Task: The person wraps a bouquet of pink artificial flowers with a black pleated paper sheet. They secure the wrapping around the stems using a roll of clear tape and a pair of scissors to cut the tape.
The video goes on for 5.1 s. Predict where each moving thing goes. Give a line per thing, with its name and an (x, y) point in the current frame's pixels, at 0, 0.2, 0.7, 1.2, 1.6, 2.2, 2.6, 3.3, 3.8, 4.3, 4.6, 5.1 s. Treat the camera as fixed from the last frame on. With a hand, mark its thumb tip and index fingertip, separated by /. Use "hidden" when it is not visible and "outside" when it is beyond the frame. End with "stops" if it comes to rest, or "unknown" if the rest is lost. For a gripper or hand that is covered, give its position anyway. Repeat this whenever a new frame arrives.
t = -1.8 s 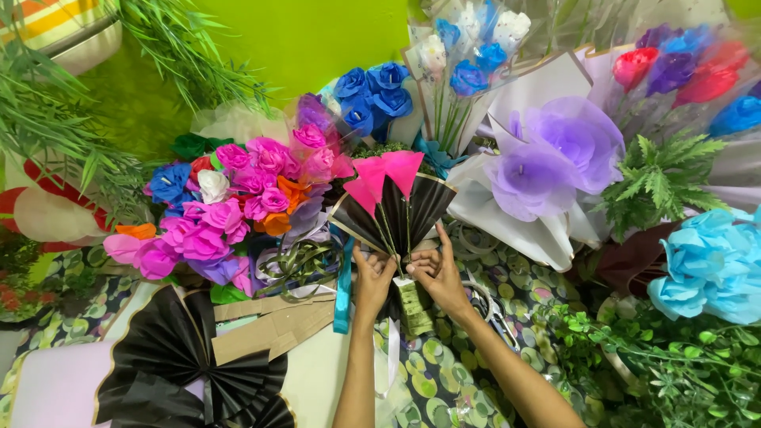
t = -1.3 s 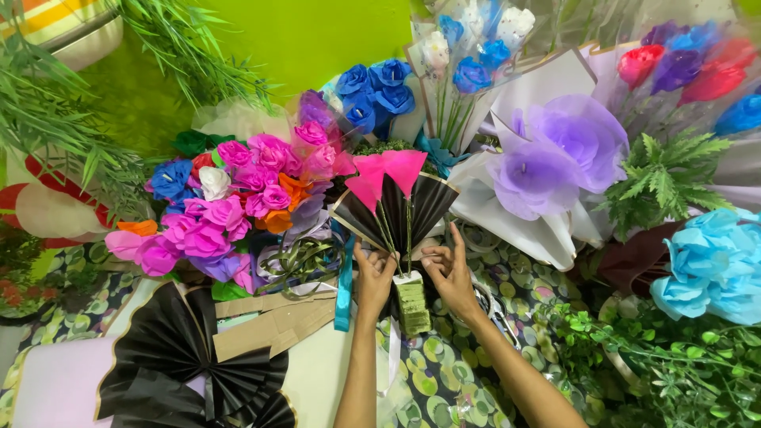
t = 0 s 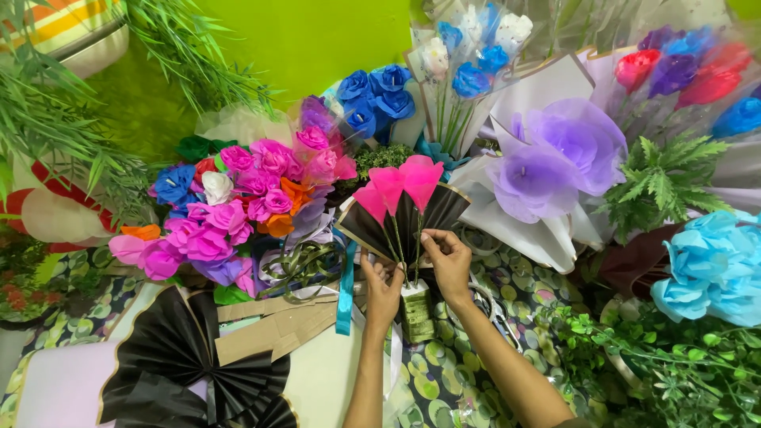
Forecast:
left hand: (399, 265)/(364, 244) (401, 265)/(364, 244) (400, 266)/(367, 244) (399, 268)/(369, 247) (405, 269)/(376, 242) (407, 268)/(380, 240) (406, 268)/(378, 239) (407, 265)/(374, 239) (401, 277)/(379, 245) (395, 272)/(370, 243) stops
right hand: (425, 237)/(424, 231) (424, 239)/(423, 233) (427, 236)/(427, 231) (436, 239)/(436, 233) (412, 249)/(410, 242) (416, 255)/(408, 253) (415, 257)/(405, 257) (406, 262)/(404, 256) stops

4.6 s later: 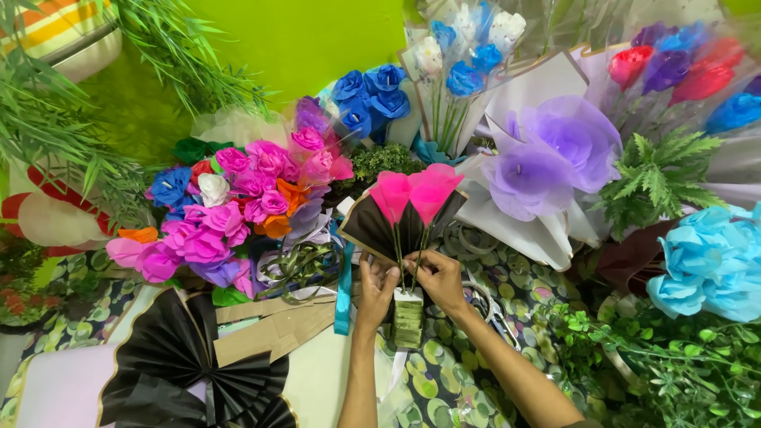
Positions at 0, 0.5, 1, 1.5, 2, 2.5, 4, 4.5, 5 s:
left hand: (395, 269)/(368, 241) (392, 270)/(365, 244) (396, 271)/(372, 245) (396, 273)/(371, 248) (392, 271)/(368, 249) (386, 265)/(364, 241) (379, 260)/(360, 243) (383, 260)/(352, 242) (387, 262)/(356, 245)
right hand: (405, 261)/(406, 259) (405, 262)/(404, 260) (407, 260)/(405, 253) (408, 262)/(408, 253) (416, 265)/(408, 257) (403, 298)/(412, 270) (412, 288)/(408, 266) stops

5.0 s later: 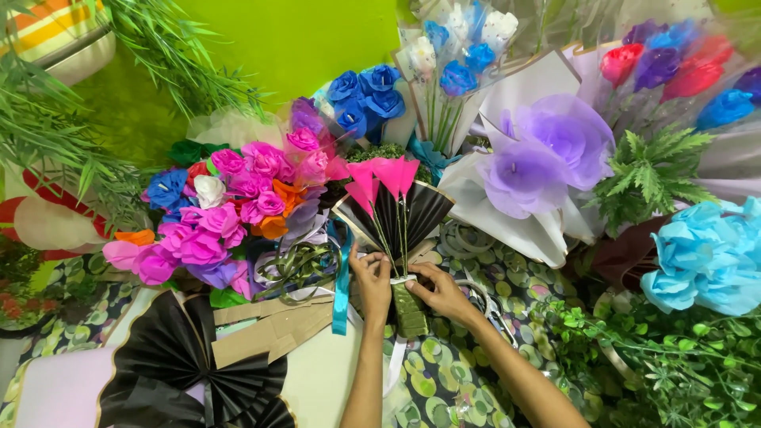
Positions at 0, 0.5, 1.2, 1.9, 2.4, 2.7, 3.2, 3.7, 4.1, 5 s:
left hand: (385, 260)/(354, 244) (383, 257)/(362, 233) (383, 258)/(356, 249) (363, 267)/(348, 254) (394, 294)/(410, 284) (398, 297)/(415, 294) (400, 301)/(420, 302) (393, 294)/(410, 292) (388, 292)/(398, 268) (419, 275)/(373, 242)
right hand: (410, 283)/(404, 264) (409, 282)/(404, 265) (410, 282)/(405, 265) (408, 284)/(407, 263) (413, 276)/(402, 266) (418, 290)/(408, 293) (421, 295)/(423, 300) (427, 274)/(425, 255) (423, 282)/(420, 279) (413, 265)/(426, 235)

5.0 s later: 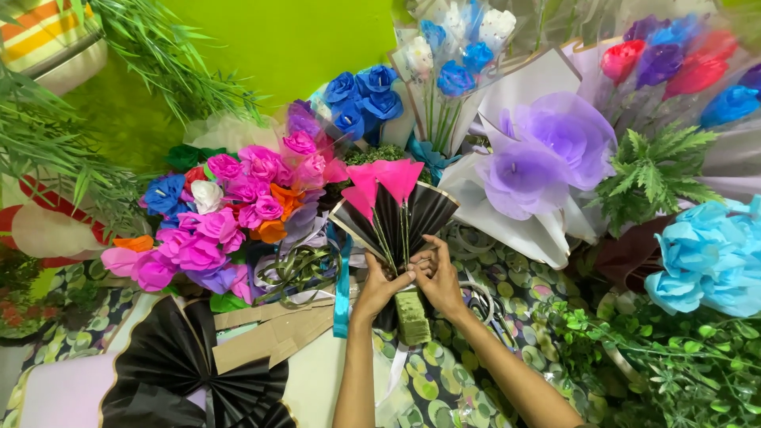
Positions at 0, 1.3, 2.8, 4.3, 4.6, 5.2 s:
left hand: (419, 277)/(372, 244) (426, 273)/(418, 270) (397, 257)/(389, 253) (401, 248)/(395, 248) (382, 254)/(379, 249) (389, 284)/(379, 268)
right hand: (412, 268)/(425, 237) (410, 246)/(418, 246) (408, 253)/(405, 248) (411, 251)/(405, 250) (417, 254)/(411, 253) (399, 327)/(412, 276)

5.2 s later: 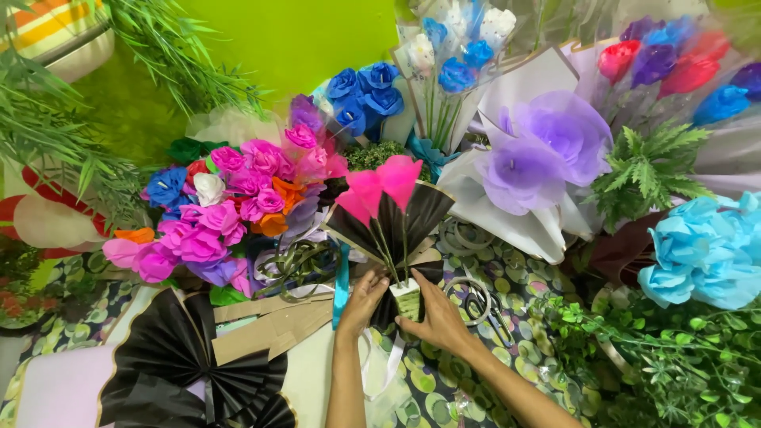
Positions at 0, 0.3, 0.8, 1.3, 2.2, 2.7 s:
pink flower bouquet with black pleated paper: (390, 234) (402, 229) (402, 224) (361, 222) (371, 226) (347, 227)
left hand: (388, 280)/(378, 265) (383, 272)/(399, 258) (392, 270)/(414, 284) (343, 270)/(354, 258) (355, 255)/(362, 248) (302, 252)/(304, 254)
right hand: (398, 321)/(411, 272) (396, 322)/(417, 267) (405, 321)/(418, 268) (371, 305)/(384, 259) (379, 311)/(393, 265) (365, 309)/(374, 260)

